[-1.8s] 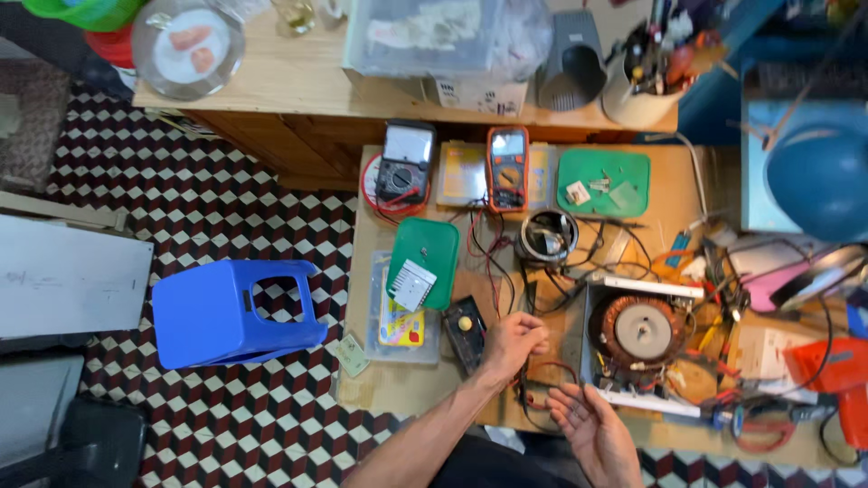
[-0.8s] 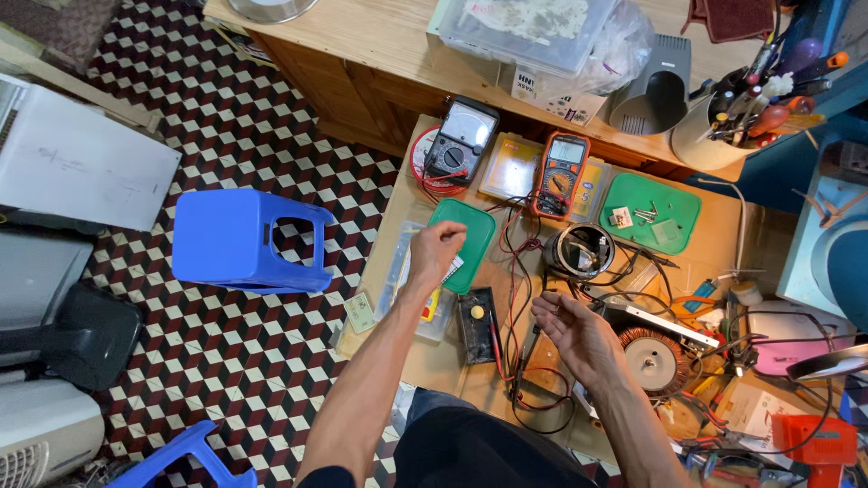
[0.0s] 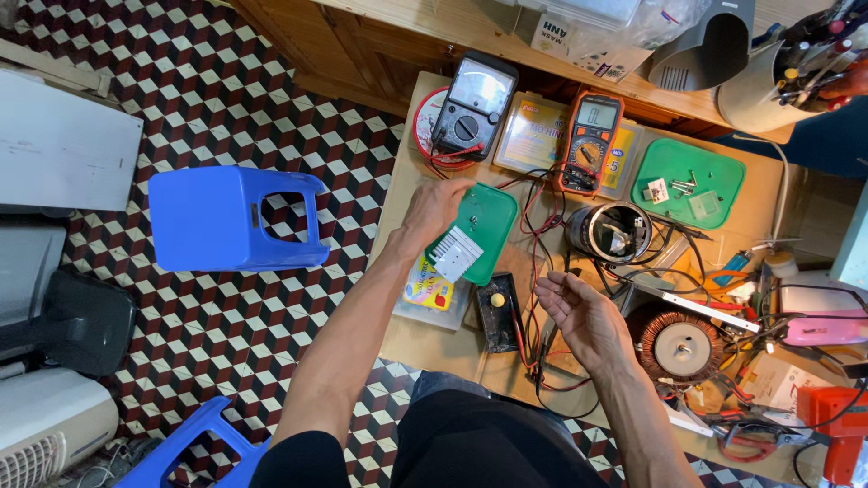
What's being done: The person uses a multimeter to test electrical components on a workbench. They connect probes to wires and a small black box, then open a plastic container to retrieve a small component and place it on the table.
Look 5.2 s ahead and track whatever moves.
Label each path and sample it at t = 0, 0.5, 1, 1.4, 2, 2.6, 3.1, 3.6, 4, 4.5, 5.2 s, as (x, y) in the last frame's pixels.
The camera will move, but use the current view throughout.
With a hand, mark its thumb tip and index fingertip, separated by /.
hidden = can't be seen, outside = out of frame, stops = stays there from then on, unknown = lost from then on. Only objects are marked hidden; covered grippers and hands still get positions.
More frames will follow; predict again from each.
clear plastic container lid: outside outside outside outside outside outside outside (571, 18) stops
left hand: (463, 191)/(470, 181) (503, 63)/(502, 70) (480, 7)/(485, 28) outside/(500, 14) outside outside outside (480, 21)/(482, 39) (453, 212)/(452, 208) (480, 222)/(478, 206) (481, 218)/(474, 211)
right hand: (574, 274)/(552, 273) (574, 220)/(554, 217) (582, 195)/(560, 194) (584, 188)/(564, 189) (609, 21)/(585, 28) outside outside (574, 187)/(562, 182) (514, 244)/(511, 242) stops

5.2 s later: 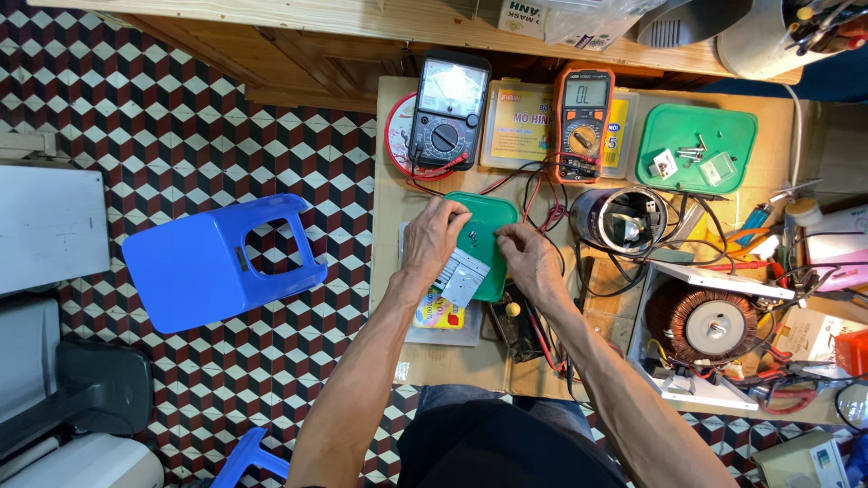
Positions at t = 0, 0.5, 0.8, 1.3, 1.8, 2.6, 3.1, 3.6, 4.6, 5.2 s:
left hand: (468, 217)/(459, 212) (476, 226)/(469, 219) (469, 223)/(473, 215) (463, 221)/(473, 214) outside outside outside outside/(492, 13) (559, 35)/(559, 60) outside/(780, 477)
right hand: (502, 240)/(499, 236) (500, 214)/(480, 214) (507, 212)/(486, 214) (505, 220)/(492, 219) (509, 147)/(502, 135) outside outside (534, 186)/(523, 179) (657, 355)/(640, 335) (747, 438)/(731, 408)

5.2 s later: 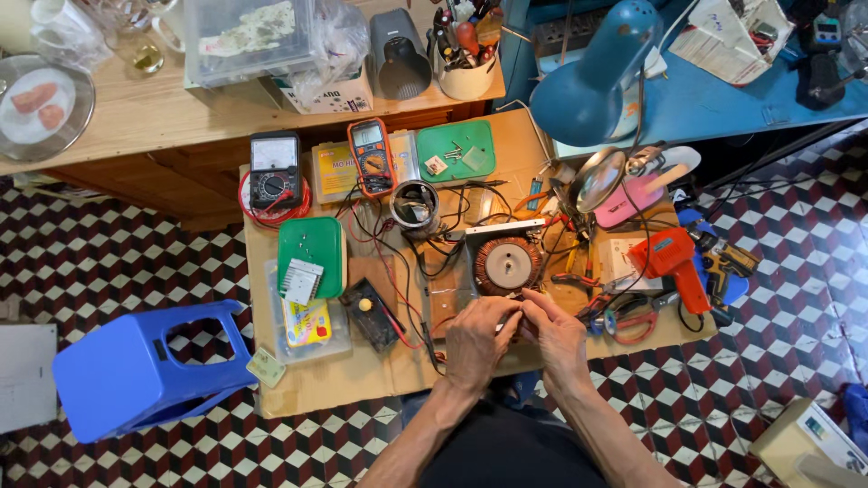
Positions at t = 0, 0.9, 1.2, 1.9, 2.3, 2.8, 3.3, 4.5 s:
small white square component: (435, 164) (435, 164) (431, 159) (444, 169) (514, 258) (524, 246) (492, 234) (495, 242)
left hand: (518, 316)/(514, 303) (421, 151)/(416, 153) (422, 159)/(417, 161) (427, 178)/(427, 182) (501, 262)/(497, 263) (509, 252)/(503, 252) (477, 238)/(473, 238) (480, 245)/(477, 246)
right hand: (529, 305)/(524, 293) (497, 219)/(490, 220) (496, 232)/(490, 234) (559, 246)/(548, 249) (593, 243)/(574, 250) (775, 263)/(717, 266) (799, 271)/(731, 267) (522, 245)/(516, 245)

